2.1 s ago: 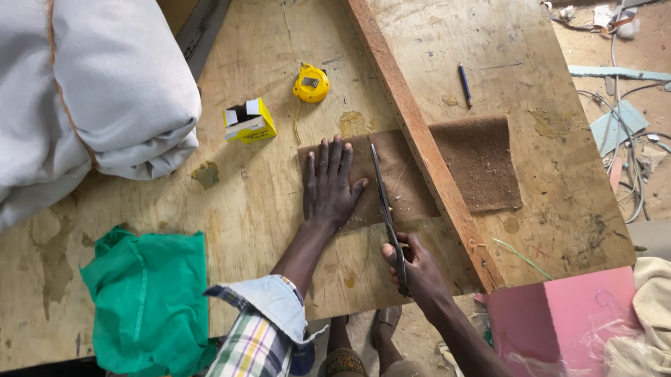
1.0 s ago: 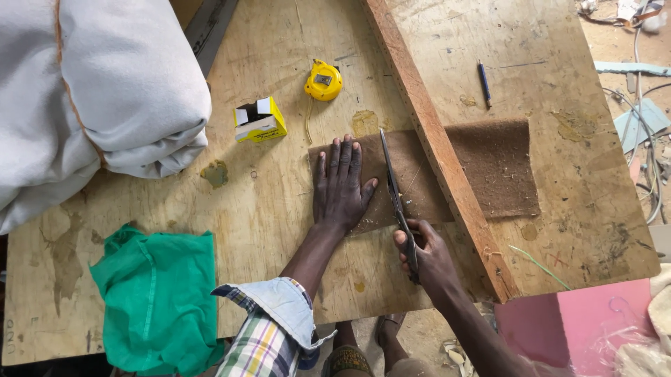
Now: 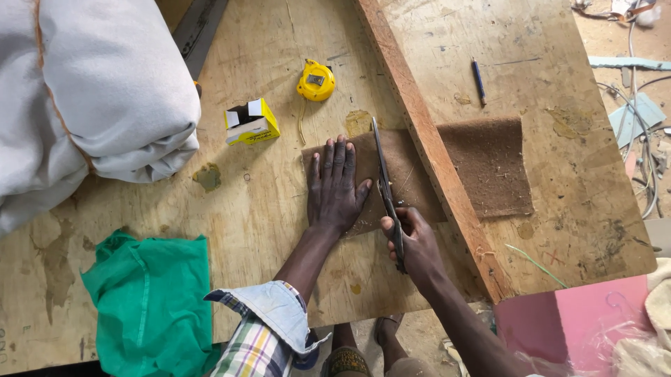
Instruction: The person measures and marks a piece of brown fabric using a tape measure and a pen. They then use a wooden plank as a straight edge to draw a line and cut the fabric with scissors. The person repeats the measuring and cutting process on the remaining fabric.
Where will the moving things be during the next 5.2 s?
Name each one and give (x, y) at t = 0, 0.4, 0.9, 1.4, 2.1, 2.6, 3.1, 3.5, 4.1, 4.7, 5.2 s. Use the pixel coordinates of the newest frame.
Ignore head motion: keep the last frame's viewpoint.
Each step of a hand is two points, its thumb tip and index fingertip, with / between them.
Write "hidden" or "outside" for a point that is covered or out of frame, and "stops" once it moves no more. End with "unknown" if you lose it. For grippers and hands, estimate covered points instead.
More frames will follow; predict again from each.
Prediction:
black scissors: (387, 195) (387, 188) (387, 187) (385, 185) (384, 180) (512, 114) (518, 109) (536, 86) stops
long wooden plank: (421, 125) (421, 125) (421, 125) (421, 125) (421, 125) (421, 125) (421, 125) (417, 114) (468, 59) (470, 40) (470, 40)
small brown fabric piece: (345, 188) (345, 188) (345, 188) (345, 188) (345, 188) (347, 197) (301, 208) (303, 201) stops
large brown fabric piece: (457, 172) (457, 172) (457, 172) (457, 172) (457, 172) (457, 172) (457, 172) (457, 172) (435, 173) (433, 186) (435, 151)
left hand: (372, 181)/(350, 145) (372, 181)/(350, 145) (372, 182)/(351, 145) (373, 182)/(351, 145) (372, 182)/(353, 144) (334, 160)/(332, 153) (289, 166)/(298, 148) (375, 143)/(363, 134) (354, 152)/(352, 139) (370, 167)/(375, 158) (347, 146)/(347, 138)
right hand: (383, 220)/(389, 216) (383, 213)/(388, 211) (379, 208)/(387, 204) (376, 214)/(386, 205) (376, 209)/(386, 200) (490, 159)/(522, 145) (510, 152)/(534, 128) (428, 210)/(459, 167) (509, 118)/(507, 100) (459, 147)/(451, 133) (460, 101)/(459, 96)

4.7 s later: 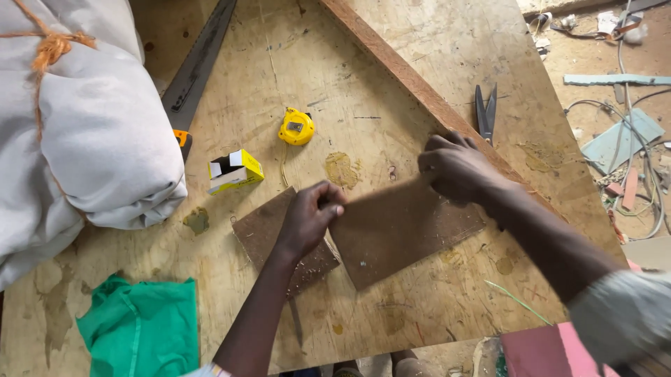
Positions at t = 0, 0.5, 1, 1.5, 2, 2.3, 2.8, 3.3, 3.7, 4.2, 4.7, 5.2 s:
long wooden plank: (430, 101) (430, 101) (430, 101) (430, 101) (430, 101) (430, 101) (430, 101) (428, 95) (405, 105) (413, 109) stops
yellow tape measure: (296, 128) (296, 128) (296, 128) (296, 128) (296, 128) (296, 128) (302, 121) (318, 214) (323, 241) (330, 248) (340, 290) (310, 300)
blue pen: (451, 122) (451, 122) (451, 122) (451, 122) (451, 122) (451, 122) (451, 122) (451, 122) (451, 122) (450, 108) (364, 254) (386, 235)
large brown fabric piece: (404, 227) (402, 195) (382, 182) (384, 192) stops
left hand: (342, 211)/(347, 203) (321, 191)/(322, 183) (317, 173)/(300, 173) (343, 226)/(309, 196) (347, 239)/(334, 215) (310, 215)/(300, 192) (319, 137)/(296, 109) (317, 239)/(328, 193) (322, 265)/(329, 219) (328, 272)/(335, 219) (340, 320)/(328, 247) (327, 280)/(327, 272)
right hand: (430, 187)/(423, 173) (422, 148)/(422, 143) (428, 216)/(439, 179) (473, 193)/(472, 174) (415, 231)/(420, 199) (427, 225)/(428, 200) (409, 237)/(412, 214) (518, 204)/(520, 185) (480, 221)/(484, 214) (444, 106)/(448, 99) (372, 269)/(348, 264) (372, 247)/(375, 248)

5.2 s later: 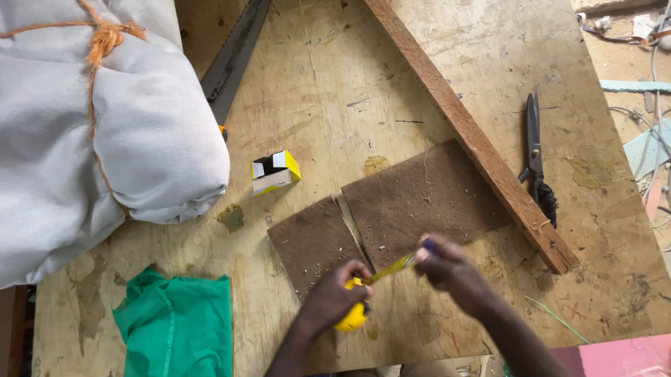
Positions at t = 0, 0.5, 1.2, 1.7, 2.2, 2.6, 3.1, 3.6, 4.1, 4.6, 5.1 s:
yellow tape measure: (352, 309) (329, 294) (351, 294) (355, 292) (354, 296) (355, 300) (362, 305) (365, 308) (364, 308) (365, 306) (341, 284)
blue pen: (428, 246) (443, 224) (440, 219) (447, 213) (478, 242) (484, 220) (476, 228) (471, 229) (470, 230) (472, 230) (483, 220)
left hand: (370, 290)/(369, 282) (346, 266)/(345, 272) (360, 261)/(357, 265) (359, 259)/(356, 263) (361, 265)/(359, 269) (362, 267)/(359, 274) (366, 272)/(360, 274) (368, 272)/(362, 274) (368, 272)/(361, 274) (368, 272)/(361, 273) (358, 251)/(357, 254)
right hand: (416, 258)/(419, 259) (420, 240)/(425, 236) (426, 233)/(429, 229) (444, 210)/(436, 220) (482, 245)/(463, 213) (459, 224)/(457, 220) (457, 236)/(453, 233) (454, 239)/(449, 237) (455, 241)/(449, 239) (458, 240)/(450, 238) (464, 231)/(462, 228)

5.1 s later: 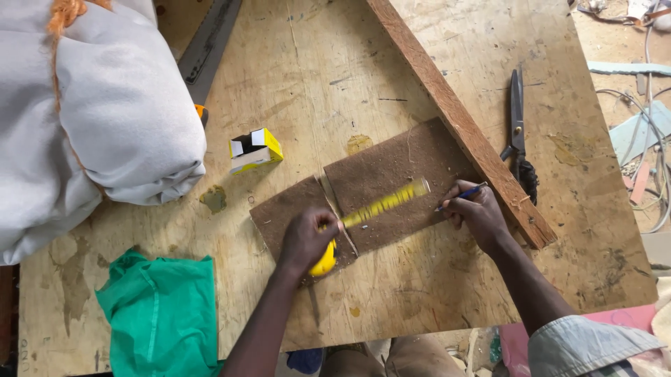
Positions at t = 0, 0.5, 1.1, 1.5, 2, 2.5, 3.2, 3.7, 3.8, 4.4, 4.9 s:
long wooden plank: (442, 95) (442, 95) (442, 95) (442, 95) (442, 95) (442, 95) (442, 95) (450, 102) (452, 114) (398, 192) (407, 196)
yellow tape measure: (322, 260) (315, 210) (312, 211) (314, 211) (313, 213) (313, 212) (304, 215) (273, 203) (272, 207) (265, 226) (265, 226)
blue pen: (463, 196) (461, 195) (460, 195) (434, 134) (416, 132) (415, 130) (439, 121) (490, 142) (496, 168) (460, 285) (458, 282)
left hand: (338, 227)/(338, 231) (322, 180)/(321, 185) (317, 181)/(321, 182) (318, 182)/(321, 181) (316, 181)/(319, 181) (317, 182)/(320, 183) (313, 181)/(314, 180) (277, 202)/(277, 198) (278, 199)/(274, 201) (364, 155)/(337, 148) (398, 130)/(355, 124)
right hand: (444, 207)/(443, 205) (442, 206)/(442, 203) (440, 206)/(440, 203) (415, 144)/(412, 139) (400, 141)/(397, 140) (399, 141)/(394, 140) (420, 119)/(411, 114) (470, 148)/(482, 145) (471, 173)/(489, 170) (434, 290)/(450, 273) (437, 288)/(455, 270)

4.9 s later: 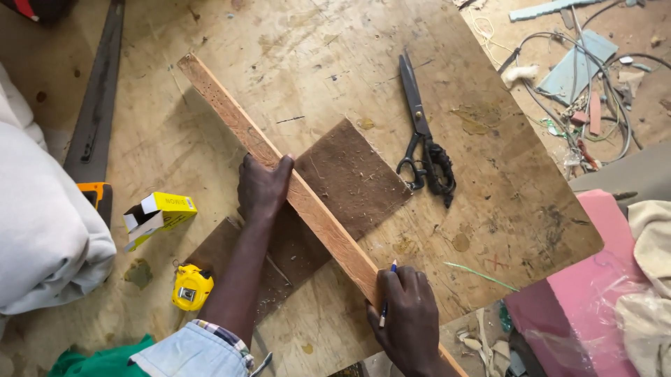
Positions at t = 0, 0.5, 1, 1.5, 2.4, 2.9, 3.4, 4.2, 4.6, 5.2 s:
blue pen: (388, 294) (390, 290) (388, 295) (388, 295) (388, 292) (392, 288) (393, 287) (392, 284) (346, 184) (314, 163)
left hand: (290, 155)/(252, 158) (296, 150)/(258, 152) (295, 155)/(254, 153) (294, 151)/(252, 152) (296, 154)/(254, 153) (299, 155)/(257, 152) (286, 153)/(254, 150) (286, 153)/(250, 148) (284, 155)/(257, 136) (282, 153)/(257, 135)
right hand: (370, 306)/(381, 284) (374, 304)/(384, 278) (367, 305)/(381, 281) (371, 310)/(381, 282) (375, 308)/(384, 285) (380, 304)/(389, 282) (375, 304)/(386, 279) (369, 307)/(383, 273) (327, 177)/(324, 186) (303, 166)/(299, 161)

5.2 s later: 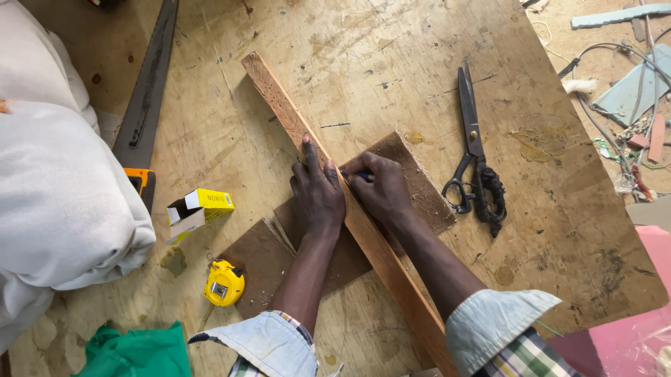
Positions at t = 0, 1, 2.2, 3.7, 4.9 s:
long wooden plank: (359, 225) (359, 220) (360, 225) (361, 209) (377, 48)
blue pen: (359, 175) (389, 219) (356, 182) (415, 260) (403, 42)
left hand: (328, 161)/(303, 140) (326, 163)/(304, 141) (329, 163)/(303, 141) (329, 196)/(297, 168) (359, 223)/(335, 193)
right hand: (348, 177)/(344, 171) (385, 223)/(379, 221) (346, 185)/(342, 179) (399, 286)/(401, 253) (381, 69)/(391, 37)

